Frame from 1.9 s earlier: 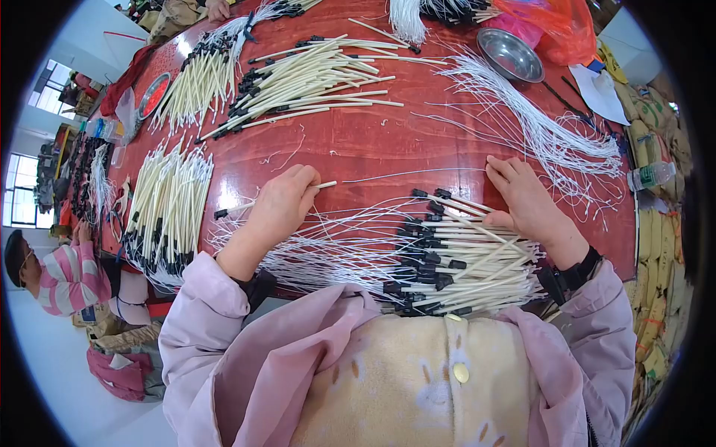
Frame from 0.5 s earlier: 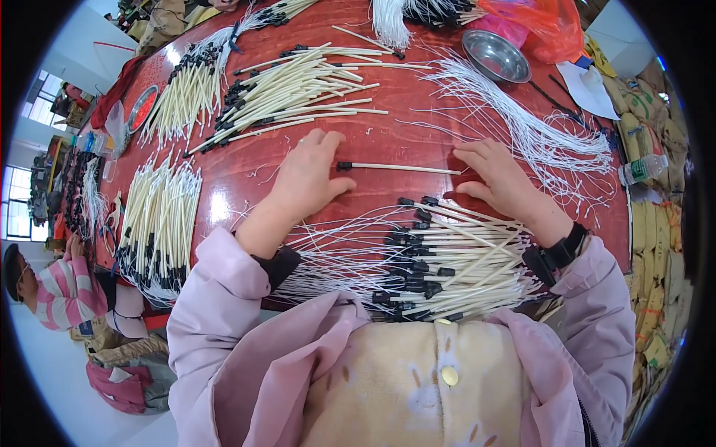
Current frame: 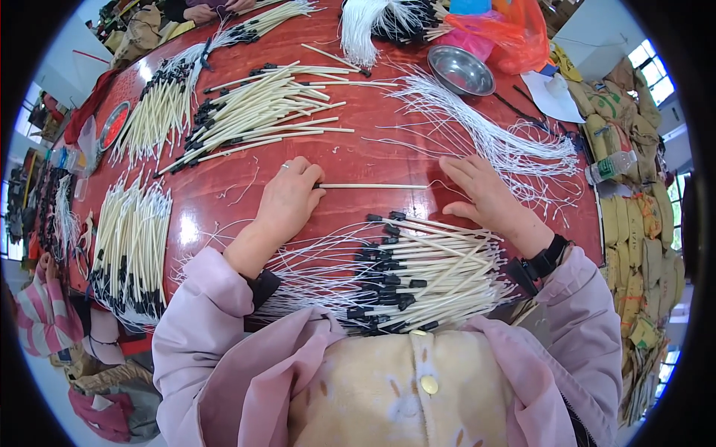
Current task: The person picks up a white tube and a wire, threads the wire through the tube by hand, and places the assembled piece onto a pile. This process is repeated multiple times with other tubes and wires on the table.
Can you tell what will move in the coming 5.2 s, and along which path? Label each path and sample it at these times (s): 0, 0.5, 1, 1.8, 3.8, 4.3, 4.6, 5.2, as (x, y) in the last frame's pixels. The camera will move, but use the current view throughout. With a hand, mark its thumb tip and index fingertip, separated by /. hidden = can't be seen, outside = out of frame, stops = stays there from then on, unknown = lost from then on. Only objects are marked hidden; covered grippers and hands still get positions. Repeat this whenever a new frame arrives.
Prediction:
white tube with black cap: (367, 186) (375, 192) (382, 184) (377, 186) (368, 196) (370, 198) (358, 194) (366, 201)
thin white wire: (434, 183) (436, 197) (444, 173) (450, 196) (456, 210) (457, 209) (453, 210) (445, 212)
left hand: (321, 193)/(319, 179) (329, 190)/(328, 181) (336, 190)/(334, 182) (351, 192)/(358, 175) (359, 193)/(378, 190) (369, 195)/(387, 192) (357, 193)/(373, 187) (355, 196)/(375, 192)
right hand: (449, 212)/(442, 162) (440, 228)/(431, 183) (455, 205)/(455, 151) (454, 213)/(453, 207) (456, 228)/(458, 220) (461, 226)/(463, 219) (446, 234)/(461, 200) (456, 225)/(459, 217)

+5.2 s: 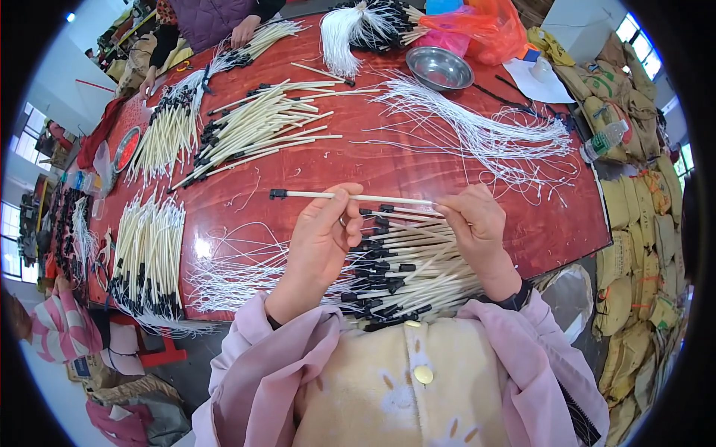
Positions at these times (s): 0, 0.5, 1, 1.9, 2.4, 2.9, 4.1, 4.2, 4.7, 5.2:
white tube with black cap: (352, 197) (362, 198) (371, 198) (421, 242) (424, 216) (424, 216) hidden hidden hidden hidden
thin white wire: (436, 203) (290, 198) (308, 207) (301, 257) (287, 238) hidden hidden hidden hidden hidden
thin white wire: hidden hidden hidden (420, 150) (420, 150) (434, 143) (399, 170) (389, 170) (383, 182) (385, 183)
left hand: (337, 190)/(356, 186) (353, 190)/(371, 189) (353, 204)/(363, 193) (132, 272)/(139, 274) (164, 297)/(164, 294) (395, 166)/(395, 158) (367, 176)/(360, 173) (350, 176)/(341, 177) (296, 158)/(285, 152) (272, 158)/(271, 152)
right hand: (437, 209)/(438, 201) (436, 216)/(433, 200) (435, 213)/(437, 209) (491, 235)/(492, 226) (497, 259)/(501, 226) (473, 221)/(472, 192) (446, 209)/(447, 170) (447, 208)/(449, 170) (445, 204)/(448, 169) (448, 201)/(448, 169)

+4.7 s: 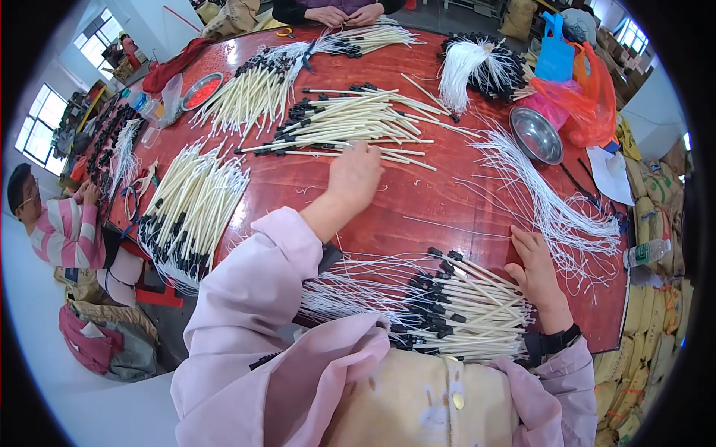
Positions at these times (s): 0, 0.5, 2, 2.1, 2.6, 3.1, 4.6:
white tube with black cap: (319, 154) (323, 163) (343, 210) (346, 210) (408, 214) (440, 217) (495, 268)
thin white wire: (459, 229) (460, 230) (455, 226) (457, 226) (479, 232) (496, 228) (387, 256)
left hand: (383, 172)/(374, 162) (358, 162)/(359, 155) (384, 211)/(387, 206) (385, 211)/(389, 206) (445, 227)/(449, 222) (402, 192)/(400, 180) (384, 210)/(388, 191)
right hand: (503, 268)/(516, 237) (505, 267)/(515, 236) (497, 270)/(512, 236) (496, 270)/(512, 236) (487, 275)/(503, 235) (493, 251)/(497, 215) (513, 287)/(519, 258)

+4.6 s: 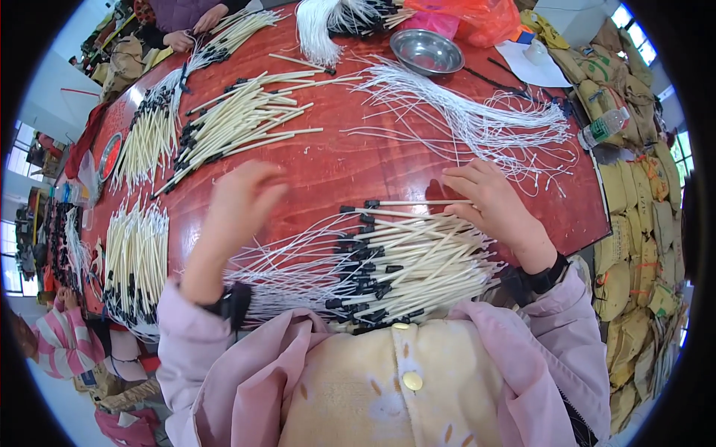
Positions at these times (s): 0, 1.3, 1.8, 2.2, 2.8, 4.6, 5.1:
thin white wire: hidden (416, 159) (402, 157) (407, 157) (384, 164) (375, 169) (375, 167)
left hand: (279, 192)/(277, 172) (360, 177)/(359, 171) (360, 170)/(358, 168) (362, 169)/(361, 165) (325, 175)/(315, 179) (291, 199)/(290, 193) (294, 198)/(292, 193)
right hand: (454, 213)/(448, 181) (458, 175)/(453, 143) (459, 173)/(452, 142) (457, 176)/(451, 142) (448, 185)/(448, 154) (445, 182)/(445, 156) unknown

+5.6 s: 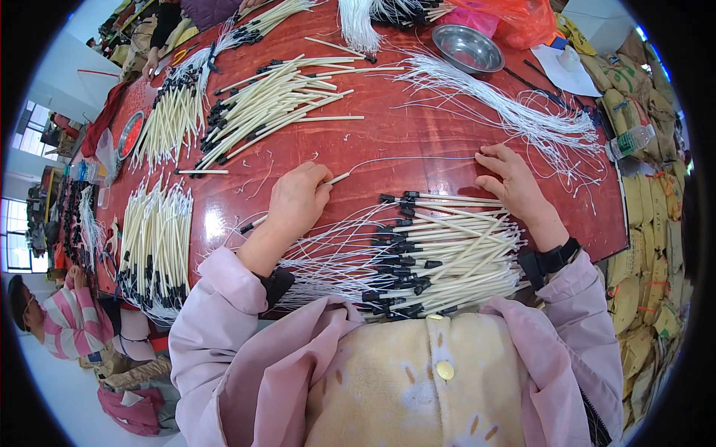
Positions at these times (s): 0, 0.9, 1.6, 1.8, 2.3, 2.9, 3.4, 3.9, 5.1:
white tube with black cap: (295, 200) (304, 195) (313, 183) (319, 182) (331, 179) (392, 165) (405, 170) (459, 240) hidden
thin white wire: (412, 158) (410, 154) (418, 158) (422, 165) (437, 160) (458, 154) (353, 165) (313, 269) hidden
left hand: (328, 186)/(326, 179) (329, 180)/(328, 172) (343, 172)/(363, 153) (346, 178)/(364, 163) (373, 173)/(375, 167) (343, 141)/(337, 137) (364, 175)/(356, 161) (176, 246)/(173, 241) (327, 199)/(321, 191)
right hand: (478, 182)/(479, 156) (477, 182)/(480, 155) (478, 183)/(479, 157) (478, 185)/(477, 156) (468, 193)/(462, 154) (463, 176)/(455, 139) (438, 181)/(435, 170) (489, 258)/(488, 235) (477, 197)/(471, 166)

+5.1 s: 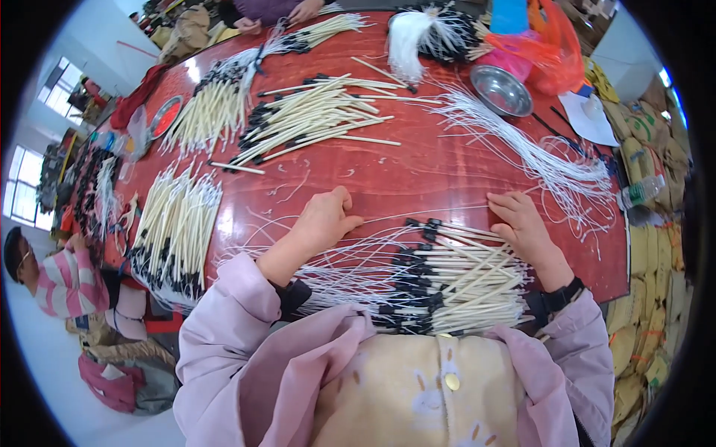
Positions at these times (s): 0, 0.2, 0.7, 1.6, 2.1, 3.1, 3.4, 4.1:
white tube with black cap: (237, 168) (228, 167) (281, 199) (285, 236) (326, 210) (384, 186) (381, 189) (377, 193)
thin white wire: (423, 212) (419, 212) (414, 212) (412, 212) (432, 193) (465, 180) (464, 186) (454, 202)
left hand: (352, 215)/(347, 207) (269, 173)/(264, 168) (336, 189)/(342, 172) (327, 233)/(335, 218) (365, 213)/(374, 204) (433, 189)/(446, 177) (433, 187)/(448, 174) (412, 195)/(415, 187)

